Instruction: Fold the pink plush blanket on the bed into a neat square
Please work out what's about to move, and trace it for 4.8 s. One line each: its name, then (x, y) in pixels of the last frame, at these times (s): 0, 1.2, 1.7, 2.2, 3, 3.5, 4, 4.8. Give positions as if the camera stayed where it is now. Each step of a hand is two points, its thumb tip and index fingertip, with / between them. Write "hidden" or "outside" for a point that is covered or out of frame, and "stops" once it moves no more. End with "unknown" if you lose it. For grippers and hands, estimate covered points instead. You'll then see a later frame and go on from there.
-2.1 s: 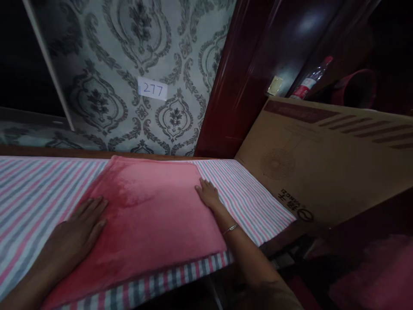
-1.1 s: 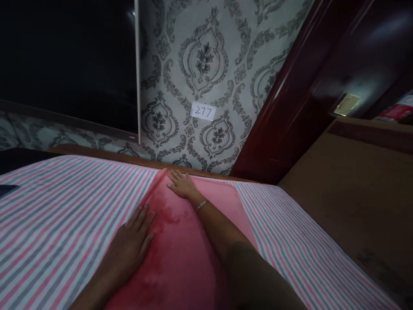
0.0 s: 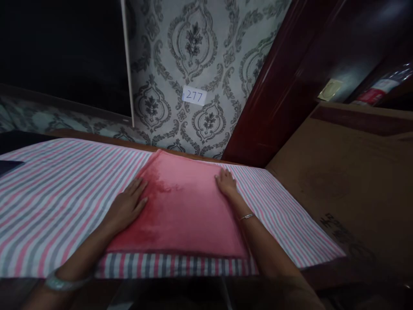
left hand: (144, 197)/(146, 182) (137, 208)/(140, 192) unknown
right hand: (215, 175)/(219, 169) (170, 221)/(177, 200) (205, 231)/(211, 211) (225, 225)/(227, 207) (175, 178)/(173, 169) (220, 175)/(222, 172) (208, 180)/(211, 173) (208, 195)/(209, 183)

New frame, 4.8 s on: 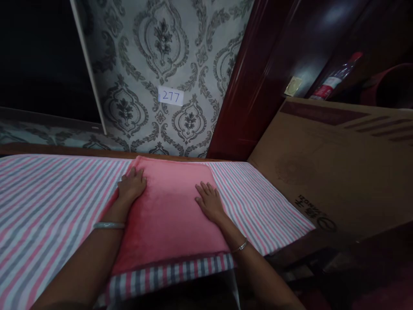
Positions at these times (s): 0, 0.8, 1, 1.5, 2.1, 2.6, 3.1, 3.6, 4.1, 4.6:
pink plush blanket: (171, 211) (171, 211) (171, 211) (171, 211) (171, 211) (171, 211) (171, 211) (172, 216) (182, 210) (183, 204)
left hand: (144, 174)/(141, 169) (141, 173)/(137, 169) (142, 173)/(138, 168) (140, 175)/(139, 170) (142, 174)/(140, 168) (127, 204)/(122, 191) (103, 230)/(93, 213) (98, 232)/(93, 207) (114, 198)/(107, 184) (132, 181)/(131, 172)
right hand: (195, 197)/(195, 185) (173, 172)/(174, 165) (193, 167)/(195, 163) (151, 191)/(153, 177) (221, 206)/(224, 198) (179, 249)/(178, 225) (194, 253)/(194, 226) (117, 287)/(128, 228) (147, 222)/(154, 188) (186, 215)/(187, 184)

